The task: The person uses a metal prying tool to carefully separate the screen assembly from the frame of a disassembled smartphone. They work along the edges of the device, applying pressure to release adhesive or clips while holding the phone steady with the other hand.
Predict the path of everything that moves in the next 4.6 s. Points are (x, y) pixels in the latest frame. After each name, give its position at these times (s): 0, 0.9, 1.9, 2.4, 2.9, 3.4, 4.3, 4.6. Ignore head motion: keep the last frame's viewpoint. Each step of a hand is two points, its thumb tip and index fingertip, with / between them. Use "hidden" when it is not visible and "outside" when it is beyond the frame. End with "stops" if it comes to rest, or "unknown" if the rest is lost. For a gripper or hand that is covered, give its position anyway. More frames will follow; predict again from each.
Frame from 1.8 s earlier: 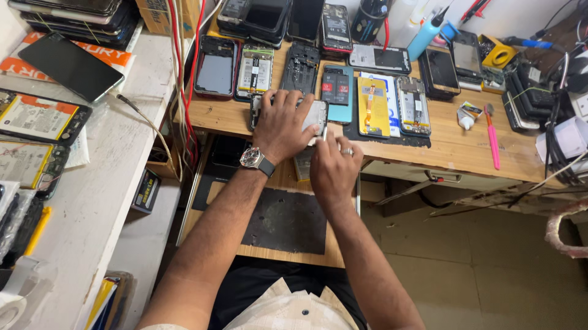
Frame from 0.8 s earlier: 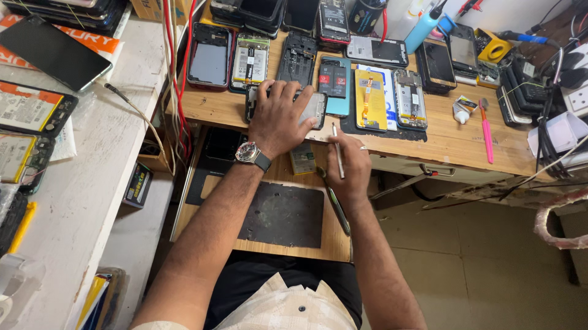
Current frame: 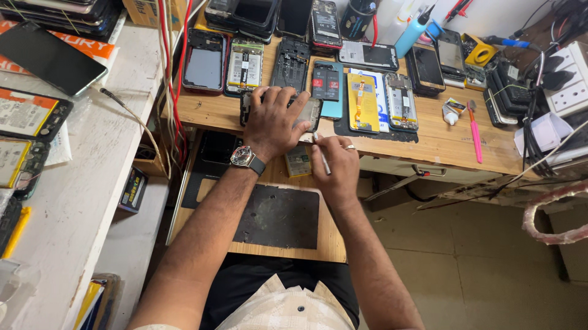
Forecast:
left hand: (309, 124)/(306, 94) (309, 124)/(305, 92) (301, 121)/(296, 107) (306, 127)/(298, 109) (308, 127)/(298, 106) stops

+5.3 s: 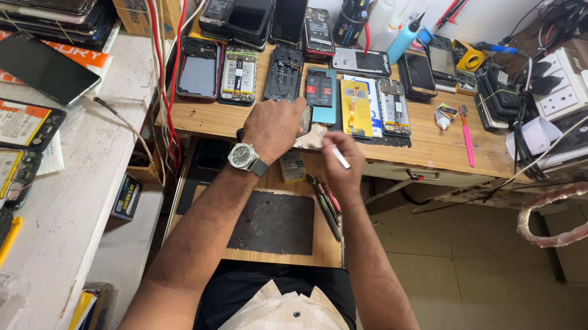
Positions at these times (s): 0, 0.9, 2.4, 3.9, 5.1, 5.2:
silver and black phone frame: (275, 125) (287, 114) (280, 130) stops
thin metal prying tool: (336, 153) (342, 119) (302, 144) (302, 144) (301, 135) (299, 133)
left hand: (304, 132)/(295, 112) (287, 102)/(265, 64) (278, 106)/(284, 86) (280, 110)/(286, 84) stops
right hand: (323, 138)/(323, 133) (328, 112)/(327, 110) (298, 146)/(296, 128) (299, 142)/(298, 127) (296, 134)/(294, 119) (296, 134)/(295, 120)

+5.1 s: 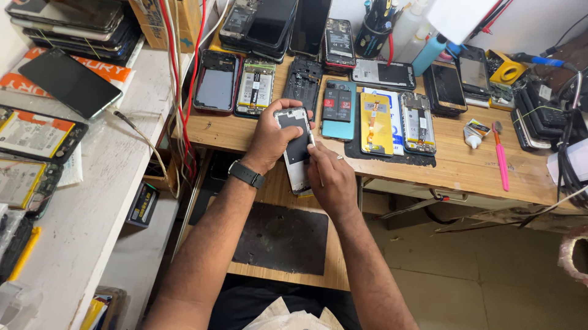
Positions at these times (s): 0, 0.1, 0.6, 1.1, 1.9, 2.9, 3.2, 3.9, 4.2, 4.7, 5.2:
thin metal prying tool: (317, 158) (316, 155) (317, 155) (316, 156) (316, 148) (314, 139) (315, 143) (318, 141) (321, 140) (314, 142) (313, 150)
right hand: (312, 156)/(311, 141) (312, 156)/(311, 142) (312, 153)/(311, 138) (312, 150)/(311, 137) (312, 146)/(309, 135) (310, 135)/(308, 127) (312, 139)/(309, 126) (311, 137)/(308, 124) (315, 136)/(311, 124) (310, 140)/(309, 130) (309, 141)/(308, 130)

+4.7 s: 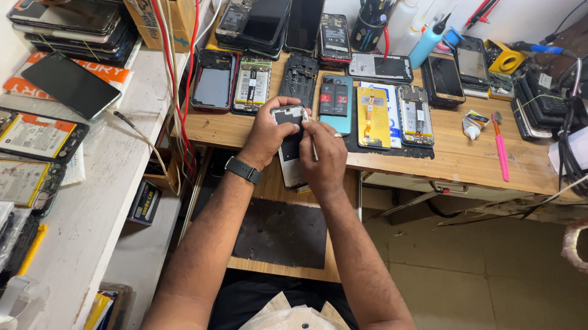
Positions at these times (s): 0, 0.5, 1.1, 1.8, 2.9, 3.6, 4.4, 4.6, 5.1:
thin metal prying tool: (311, 137) (310, 145) (309, 135) (322, 135) (312, 144) (308, 141) (311, 157) (310, 157) (312, 167)
right hand: (308, 135)/(306, 125) (306, 135)/(305, 125) (304, 128)/(301, 117) (315, 127)/(311, 119) (309, 134)/(308, 128) (305, 135)/(306, 132) (307, 151)/(308, 148) (306, 151)/(306, 146) (307, 164)/(308, 154)

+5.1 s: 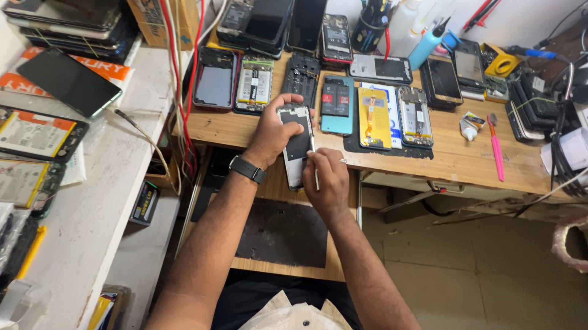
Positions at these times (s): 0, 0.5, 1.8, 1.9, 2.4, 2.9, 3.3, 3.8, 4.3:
thin metal prying tool: (315, 166) (320, 176) (321, 183) stops
left hand: (299, 128)/(302, 102) (297, 122)/(308, 101) (293, 114)/(302, 99) (302, 119)/(300, 99) stops
right hand: (310, 162)/(311, 152) (317, 176)/(317, 159) (317, 178)/(318, 167) (314, 179)/(317, 169) (316, 173)/(318, 165) (316, 171)/(317, 164) stops

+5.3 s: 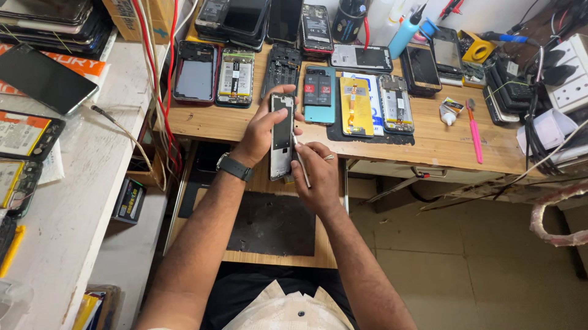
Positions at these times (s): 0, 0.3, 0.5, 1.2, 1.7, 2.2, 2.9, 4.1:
thin metal prying tool: (301, 164) (302, 173) (301, 176) (302, 173) (300, 172) (302, 171) (301, 172) (294, 156)
right hand: (295, 165)/(299, 146) (298, 172)/(297, 159) stops

